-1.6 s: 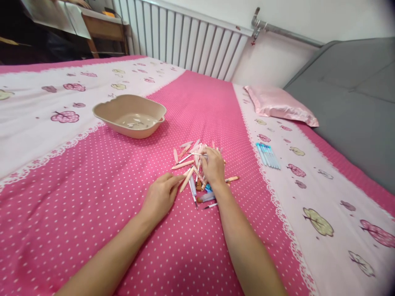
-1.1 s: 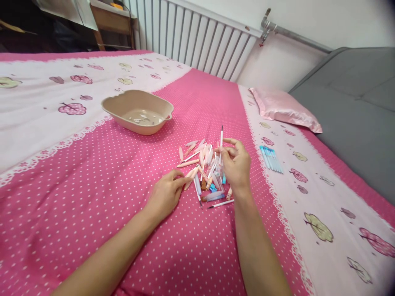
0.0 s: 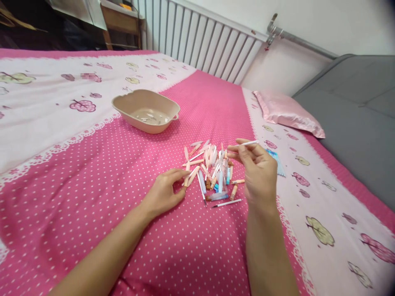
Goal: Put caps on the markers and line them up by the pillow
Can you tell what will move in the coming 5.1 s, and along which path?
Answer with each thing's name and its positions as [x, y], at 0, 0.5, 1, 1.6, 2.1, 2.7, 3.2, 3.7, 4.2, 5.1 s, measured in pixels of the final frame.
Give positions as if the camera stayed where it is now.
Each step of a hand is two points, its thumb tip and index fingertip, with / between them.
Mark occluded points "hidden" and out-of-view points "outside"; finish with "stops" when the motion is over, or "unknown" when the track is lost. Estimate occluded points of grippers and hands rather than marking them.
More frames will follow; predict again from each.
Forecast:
white pen refill: [243, 145] [260, 143] [250, 146] [208, 163] hidden hidden hidden hidden hidden hidden
peach pen barrel: [188, 173] [176, 164] [171, 160] [184, 168] [188, 172] stops
blue pen upper barrel: [218, 197] [218, 197] [218, 197] [218, 197] [214, 186] [208, 172] [215, 165] [219, 169] stops
left hand: [182, 187]/[193, 175] [179, 169]/[180, 159] [170, 164]/[174, 160] [182, 177]/[183, 166] [180, 182]/[185, 168] [179, 180]/[185, 171] [183, 179]/[186, 174] [183, 179]/[186, 176] stops
right hand: [241, 144]/[237, 142] [265, 140]/[254, 136] [252, 141]/[245, 141] [214, 169]/[207, 160] [218, 196]/[211, 196] [215, 167]/[209, 162] [225, 162]/[223, 161] [228, 180]/[230, 172] [230, 175]/[230, 166] [209, 188]/[199, 188]

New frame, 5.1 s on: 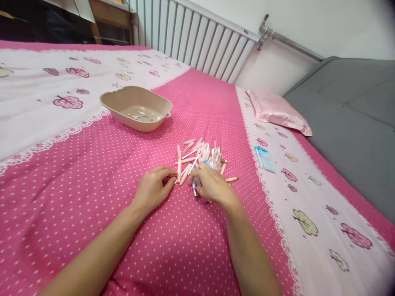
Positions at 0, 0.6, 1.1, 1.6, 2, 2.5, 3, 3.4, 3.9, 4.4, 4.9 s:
pale blue pen lower barrel: [194, 184] [200, 165] [174, 174] [173, 172] [170, 171] [168, 172] [170, 174] [169, 175] [176, 173] stops
white pen refill: [219, 200] [219, 200] [219, 199] [219, 199] [218, 199] [187, 167] [189, 164] [184, 170] [209, 152] [205, 155] [186, 162]
left hand: [174, 178]/[178, 176] [174, 176]/[177, 174] [180, 178]/[181, 169] [176, 174]/[179, 169] [176, 174]/[176, 167] [175, 174]/[174, 174] [177, 177]/[174, 182] [177, 177]/[175, 183] [178, 177]/[182, 179] stops
right hand: [201, 186]/[190, 186] [202, 163]/[199, 159] [179, 173]/[176, 168] [214, 198]/[207, 191] [216, 185]/[212, 185] [199, 159]/[206, 158] [199, 163]/[198, 154] [194, 164]/[185, 162] [201, 158]/[212, 133] [198, 159]/[227, 127] [189, 167]/[185, 141]

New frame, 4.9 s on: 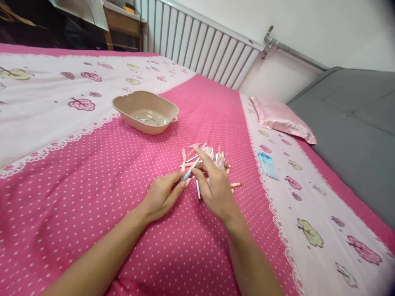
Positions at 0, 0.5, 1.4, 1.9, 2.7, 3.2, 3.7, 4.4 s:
blue pen upper barrel: [217, 171] [217, 171] [220, 166] [212, 154] [200, 161] [197, 163] stops
right hand: [197, 170]/[194, 145] [220, 165]/[219, 142] [222, 170]/[220, 165] [207, 160]/[207, 157] [195, 167]/[195, 164] [188, 174]/[189, 165] [189, 174]/[191, 164] [188, 175]/[190, 172]

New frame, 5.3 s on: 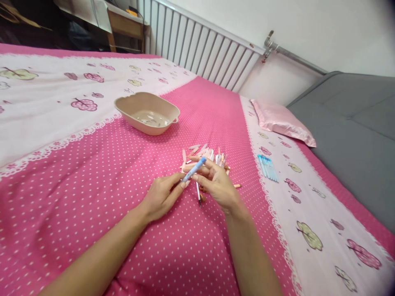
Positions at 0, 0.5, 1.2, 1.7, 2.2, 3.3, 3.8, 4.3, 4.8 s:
blue pen upper barrel: [197, 166] [197, 166] [197, 166] [195, 164] [195, 165] [195, 165] [190, 164] [191, 165] [188, 168]
pale blue pen lower barrel: [186, 178] [186, 178] [187, 180] [186, 177] [186, 177] [186, 180] [180, 192] [180, 194] [181, 190]
left hand: [185, 184]/[190, 182] [184, 183]/[189, 184] [186, 186]/[190, 182] [185, 183]/[190, 182] [186, 183]/[190, 184] [185, 185]/[190, 183] [184, 181]/[187, 195] [187, 185]/[191, 191] [190, 190]/[181, 190]
right hand: [191, 176]/[191, 159] [189, 178]/[188, 166] [188, 174]/[191, 171] [191, 174]/[191, 157] [189, 174]/[191, 163] [186, 175]/[189, 163] [188, 175]/[184, 160] [186, 178]/[183, 163] [180, 182]/[180, 166]

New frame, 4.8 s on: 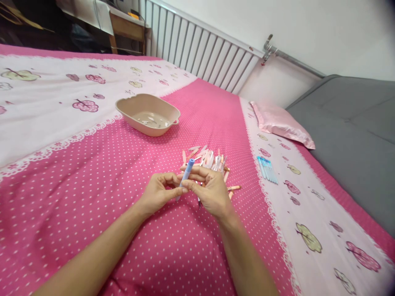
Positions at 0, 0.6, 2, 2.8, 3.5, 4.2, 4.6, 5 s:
left hand: [190, 191]/[181, 191] [185, 183]/[191, 191] [188, 180]/[188, 181] [189, 182]/[188, 181] stops
right hand: [181, 183]/[180, 168] [184, 182]/[183, 165] [207, 181]/[198, 180] [203, 190]/[199, 187] [217, 188]/[213, 184] [226, 184]/[223, 179] [220, 194]/[214, 188] [214, 199]/[212, 193]

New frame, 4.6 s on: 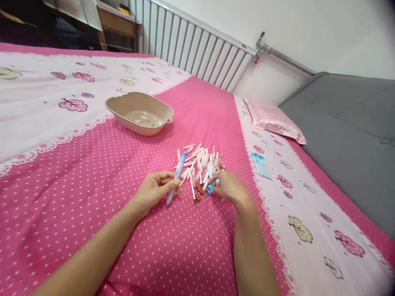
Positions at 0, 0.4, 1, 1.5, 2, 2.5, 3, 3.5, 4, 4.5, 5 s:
blue pen upper barrel: [181, 164] [181, 164] [182, 164] [186, 171] [190, 175] [193, 175] [193, 175] [191, 175] [186, 171] [164, 157] [162, 157]
pale blue pen lower barrel: [171, 192] [171, 193] [171, 193] [171, 196] [171, 198] [172, 199] [171, 200] [171, 200] [171, 192] [164, 183] [165, 183]
small blue pen cap: hidden hidden [208, 187] [201, 166] [205, 164] [205, 163] [203, 164] [200, 164] [196, 159] [165, 141] [160, 140]
left hand: [183, 181]/[182, 181] [184, 181]/[182, 182] [185, 182]/[182, 183] [186, 187]/[184, 187] [186, 191]/[185, 191] [186, 193]/[185, 195] [187, 192]/[185, 195] [187, 193]/[185, 195] [186, 187]/[183, 187] [176, 177]/[167, 172] [175, 174]/[168, 170]
right hand: [215, 191]/[209, 186] [209, 197]/[207, 191] [211, 187]/[208, 185] [200, 169]/[195, 162] [205, 167]/[205, 162] [206, 167]/[203, 157] [206, 167]/[199, 157] [205, 166]/[195, 158] [203, 166]/[200, 156] [166, 191]/[174, 181] [164, 189]/[173, 180]

